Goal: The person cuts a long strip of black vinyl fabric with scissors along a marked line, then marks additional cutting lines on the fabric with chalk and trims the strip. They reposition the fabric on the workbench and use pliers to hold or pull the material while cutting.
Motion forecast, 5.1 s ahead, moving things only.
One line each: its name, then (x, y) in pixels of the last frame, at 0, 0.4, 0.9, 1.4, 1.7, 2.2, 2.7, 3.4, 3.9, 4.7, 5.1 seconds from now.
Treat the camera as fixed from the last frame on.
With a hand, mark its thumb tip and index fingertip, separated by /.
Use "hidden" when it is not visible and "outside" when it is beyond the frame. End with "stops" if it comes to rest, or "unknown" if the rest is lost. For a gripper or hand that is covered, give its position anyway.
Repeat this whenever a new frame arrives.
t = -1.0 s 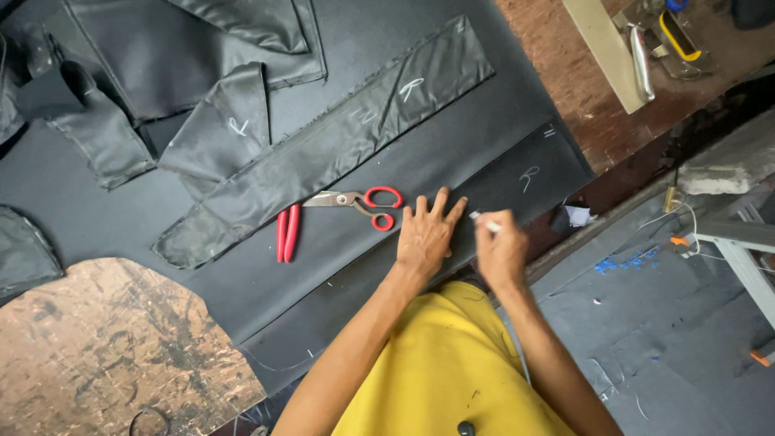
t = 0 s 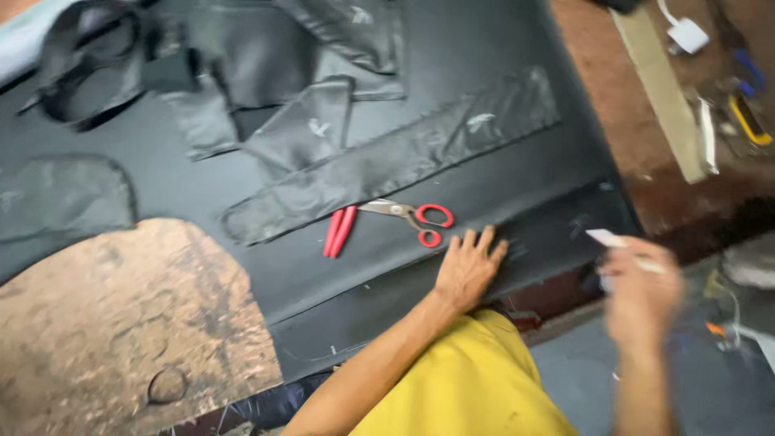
long black vinyl strip marked R: (394, 157) (394, 157) (394, 157) (394, 157) (394, 157) (383, 168) (260, 297) (219, 419) (239, 394) hidden hidden
white chalk stick: (620, 247) (587, 196) (544, 130) (525, 175) (525, 174) (522, 175) (531, 170) (530, 168) (537, 164) (524, 159) (498, 147)
left hand: (484, 267)/(502, 239) (383, 227)/(378, 208) (343, 214)/(326, 188) (257, 232)/(235, 230) (262, 235)/(247, 247) (259, 230)/(251, 235) (149, 410)/(143, 411) outside outside outside (304, 329)/(296, 318)
right hand: (622, 254)/(627, 248) (654, 218)/(663, 209) (551, 163)/(555, 149) (527, 179)/(528, 166) (528, 179)/(530, 163) (523, 179)/(528, 159) (535, 176)/(537, 158) (534, 174)/(536, 154) (534, 169)/(538, 155) (532, 163)/(531, 149) (501, 152)/(505, 134)

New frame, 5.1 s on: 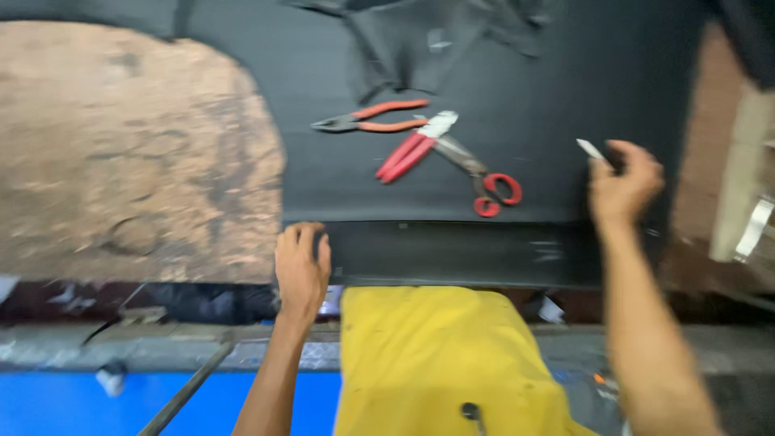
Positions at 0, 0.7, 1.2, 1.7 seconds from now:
red-handled scissors: (477, 171) (467, 172) (476, 168) (513, 155)
left hand: (324, 240)/(320, 226) (371, 254)/(334, 225) (374, 255)/(340, 225) (371, 251)/(348, 235)
right hand: (594, 159)/(612, 144) (484, 200)/(484, 188) (492, 193)/(497, 174) (539, 168)/(543, 156)

